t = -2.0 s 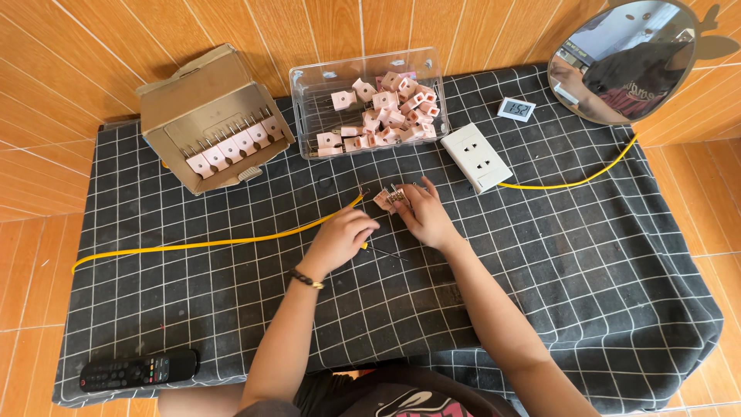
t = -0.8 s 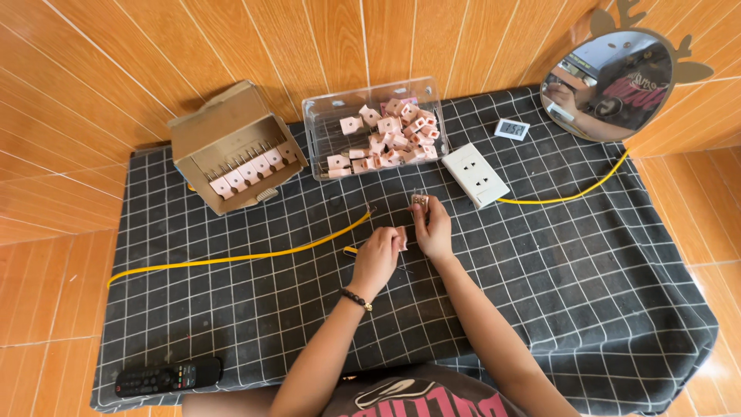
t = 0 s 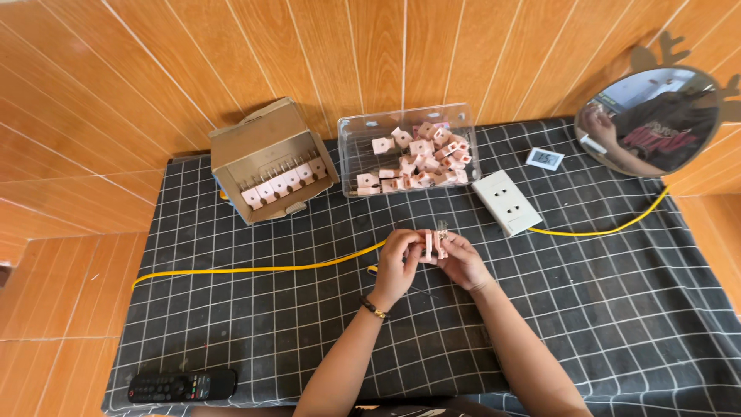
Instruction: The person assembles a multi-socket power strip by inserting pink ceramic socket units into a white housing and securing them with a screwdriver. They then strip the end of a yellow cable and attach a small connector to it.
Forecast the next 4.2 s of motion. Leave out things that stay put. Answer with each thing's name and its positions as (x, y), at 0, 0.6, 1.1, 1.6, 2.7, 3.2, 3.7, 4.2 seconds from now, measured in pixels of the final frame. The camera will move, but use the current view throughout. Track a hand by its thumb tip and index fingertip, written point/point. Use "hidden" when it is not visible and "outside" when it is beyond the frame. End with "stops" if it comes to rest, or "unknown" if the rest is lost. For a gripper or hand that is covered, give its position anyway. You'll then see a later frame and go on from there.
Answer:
pink plug body with metal prongs: (440, 243) (438, 238) (434, 237) (441, 233) (429, 241) (420, 248) stops
pink plug cover: (427, 244) (426, 241) (423, 241) (418, 237) (428, 240) (420, 248) stops
left hand: (421, 241)/(424, 242) (425, 249)/(420, 237) (429, 257)/(422, 230) (420, 252)/(411, 224) (426, 257)/(422, 229) (419, 247)/(416, 252) (405, 239)/(405, 251) (413, 241)/(413, 250)
right hand: (441, 238)/(428, 235) (436, 236)/(430, 240) (429, 235)/(424, 235) (437, 232)/(430, 234) (424, 244)/(418, 237) (419, 257)/(413, 234) (453, 234)/(453, 224) (449, 233)/(450, 229)

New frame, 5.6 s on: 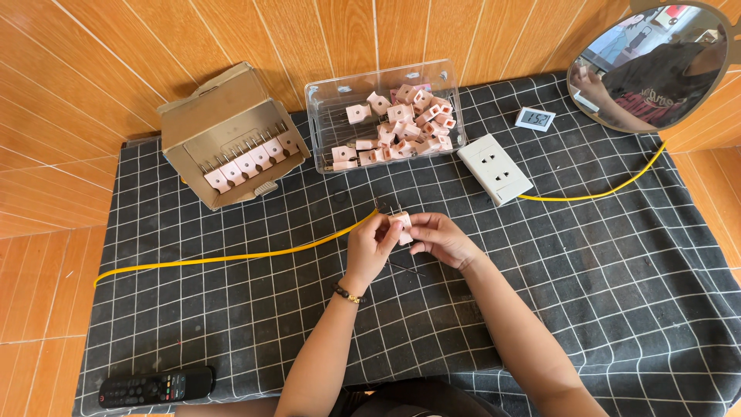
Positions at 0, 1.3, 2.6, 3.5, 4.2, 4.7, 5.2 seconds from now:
pink plug body with metal prongs: (401, 226) (452, 181) (442, 187) (440, 188) (437, 189) stops
yellow-handled screwdriver: (393, 264) (396, 226) (400, 225) (402, 218) stops
small metal screw: (404, 228) hidden (439, 191) hidden hidden hidden hidden
left hand: (400, 221)/(395, 230) (385, 234)/(396, 217) (406, 232)/(398, 223) (398, 228)/(401, 224) (396, 224)/(395, 209) (390, 223)/(388, 209) (396, 223)/(396, 209)
right hand: (407, 229)/(398, 224) (451, 186)/(447, 184) (436, 197)/(438, 188) (434, 198)/(447, 188) stops

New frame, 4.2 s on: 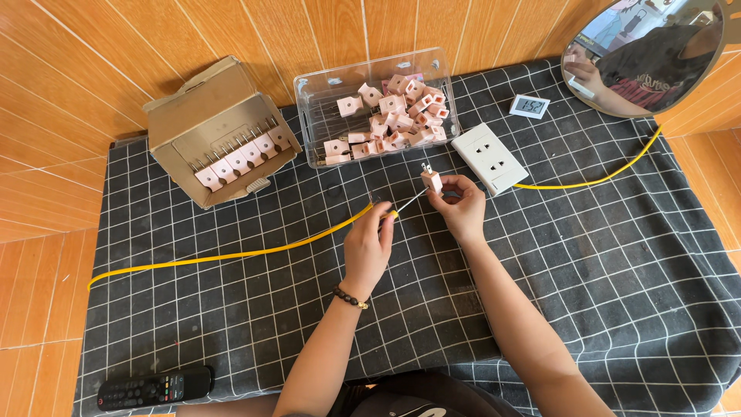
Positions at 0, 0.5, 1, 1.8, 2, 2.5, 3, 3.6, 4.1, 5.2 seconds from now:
pink plug body with metal prongs: (432, 181) (430, 180) (429, 178) (427, 177) (430, 178) (428, 180) (431, 183) (407, 205) (252, 143) hidden
yellow-handled screwdriver: (395, 213) (394, 214) (392, 211) (390, 212) (389, 210) (388, 210) (395, 214) (393, 228) (404, 226) (413, 220)
left hand: (391, 217)/(390, 202) (385, 217)/(383, 202) (392, 216)/(391, 202) (382, 217)/(377, 202) (390, 216)/(389, 202) (386, 213)/(382, 202) (390, 225)/(407, 216) (401, 218)/(391, 198) (263, 146)/(246, 135) (275, 144)/(279, 131)
right hand: (426, 191)/(440, 180) (425, 191)/(438, 180) (424, 190)/(437, 179) (423, 190)/(436, 179) (424, 189)/(436, 178) (423, 190)/(434, 179) (426, 193)/(436, 184) (403, 212)/(405, 200) (384, 234)/(381, 226) (381, 240)/(378, 239)

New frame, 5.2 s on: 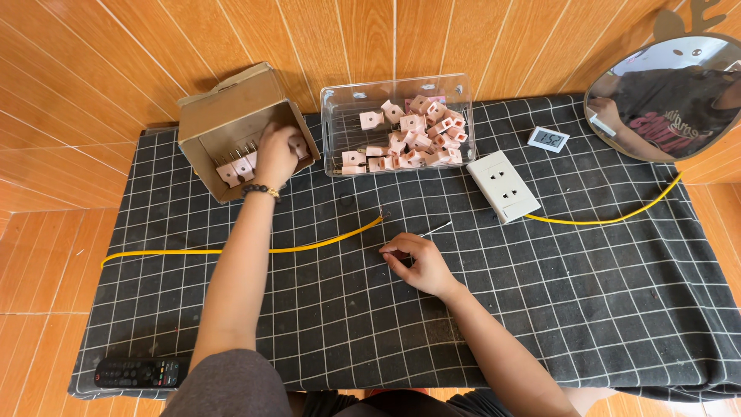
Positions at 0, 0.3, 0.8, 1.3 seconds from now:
left hand: (293, 149)/(299, 137) (292, 158)/(297, 143) (279, 126)/(273, 113) (271, 132)/(265, 117)

